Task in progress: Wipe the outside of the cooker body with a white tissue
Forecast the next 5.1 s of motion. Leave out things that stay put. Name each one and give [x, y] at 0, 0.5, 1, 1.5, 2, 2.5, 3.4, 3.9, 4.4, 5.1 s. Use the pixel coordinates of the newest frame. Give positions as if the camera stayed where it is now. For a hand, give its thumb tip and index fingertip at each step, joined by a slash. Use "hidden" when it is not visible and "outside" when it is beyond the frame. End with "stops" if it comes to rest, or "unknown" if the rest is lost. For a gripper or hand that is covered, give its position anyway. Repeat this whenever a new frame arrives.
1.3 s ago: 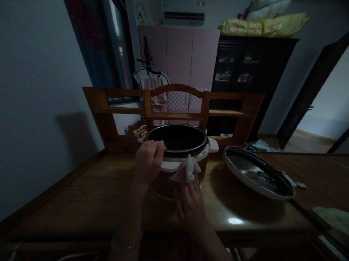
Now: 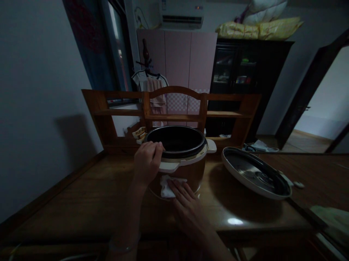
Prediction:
white tissue: [170, 186] [168, 182] [171, 181] [173, 180] [177, 181] [185, 178] [191, 181] [203, 180] [207, 181] [210, 168]
right hand: [178, 204]/[169, 199] [174, 202]/[165, 193] [175, 200]/[166, 191] [176, 199]/[167, 190] [181, 201]/[171, 188] [184, 200]/[182, 180] [186, 204]/[188, 183] [190, 200]/[201, 180] [195, 199]/[206, 178] [199, 184]/[209, 165]

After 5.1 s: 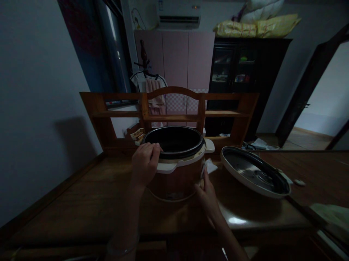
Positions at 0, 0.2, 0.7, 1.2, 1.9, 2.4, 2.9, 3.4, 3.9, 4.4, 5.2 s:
white tissue: [208, 167] [209, 162] [204, 185] [204, 183] [204, 184] [204, 184] [204, 177] [206, 180] [205, 182] [204, 183] [201, 181]
right hand: [198, 184]/[208, 165] [197, 182]/[207, 160] [192, 200]/[203, 181] [189, 198]/[203, 180] [190, 198]/[203, 181] [190, 198]/[203, 180] [189, 196]/[202, 173] [191, 196]/[204, 177] [191, 201]/[203, 179] [189, 204]/[201, 181] [186, 205]/[200, 180]

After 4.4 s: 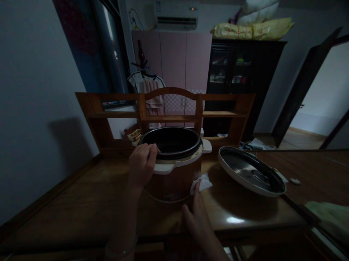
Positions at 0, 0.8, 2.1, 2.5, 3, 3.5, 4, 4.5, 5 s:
white tissue: [201, 183] [199, 181] [200, 177] [204, 173] [200, 173] [204, 175] [203, 178] [204, 175] [205, 166]
right hand: [187, 205]/[199, 181] [184, 206]/[197, 180] [185, 202]/[198, 176] [189, 192]/[203, 169] [185, 198]/[199, 171] [189, 196]/[202, 173] [189, 197]/[202, 176] [190, 192]/[202, 171] [191, 185]/[202, 163]

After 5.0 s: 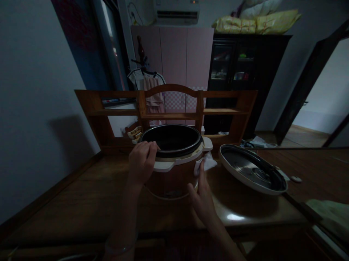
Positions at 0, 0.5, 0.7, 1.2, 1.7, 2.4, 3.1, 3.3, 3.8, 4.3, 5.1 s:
white tissue: [205, 164] [202, 171] [202, 176] [202, 181] [201, 182] [204, 167] [203, 181] [203, 181] [204, 176] [204, 177] [204, 180]
right hand: [191, 183]/[202, 160] [188, 193]/[201, 169] [188, 197]/[201, 174] [189, 203]/[200, 179] [189, 204]/[200, 180] [190, 186]/[204, 164] [190, 200]/[202, 177] [192, 198]/[203, 177] [193, 193]/[203, 172] [194, 197]/[203, 175] [193, 198]/[203, 177]

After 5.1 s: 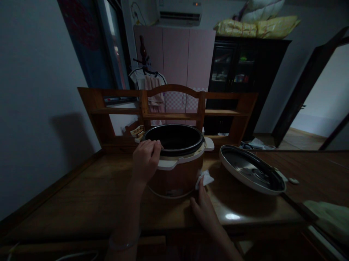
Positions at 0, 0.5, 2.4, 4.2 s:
brown and white cooker body: [174, 159] [174, 159] [180, 163] [158, 169]
left hand: [160, 142]/[163, 150] [159, 142]/[163, 150] [188, 145]/[183, 152] [125, 145]/[130, 155]
right hand: [194, 197]/[204, 176] [194, 197]/[204, 176] [204, 187]/[206, 177] unknown

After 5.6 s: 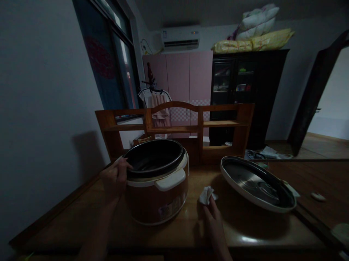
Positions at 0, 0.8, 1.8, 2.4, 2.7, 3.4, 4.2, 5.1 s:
white tissue: [207, 195] [193, 170] [168, 188] [173, 184] [161, 196] [189, 190] [165, 202] [177, 193]
right hand: [204, 203]/[208, 192] [189, 195]/[192, 172] [175, 211]/[161, 189] [179, 210]/[167, 187] [172, 224]/[154, 200] [190, 210]/[185, 189] [157, 240]/[160, 201] [167, 222]/[173, 194]

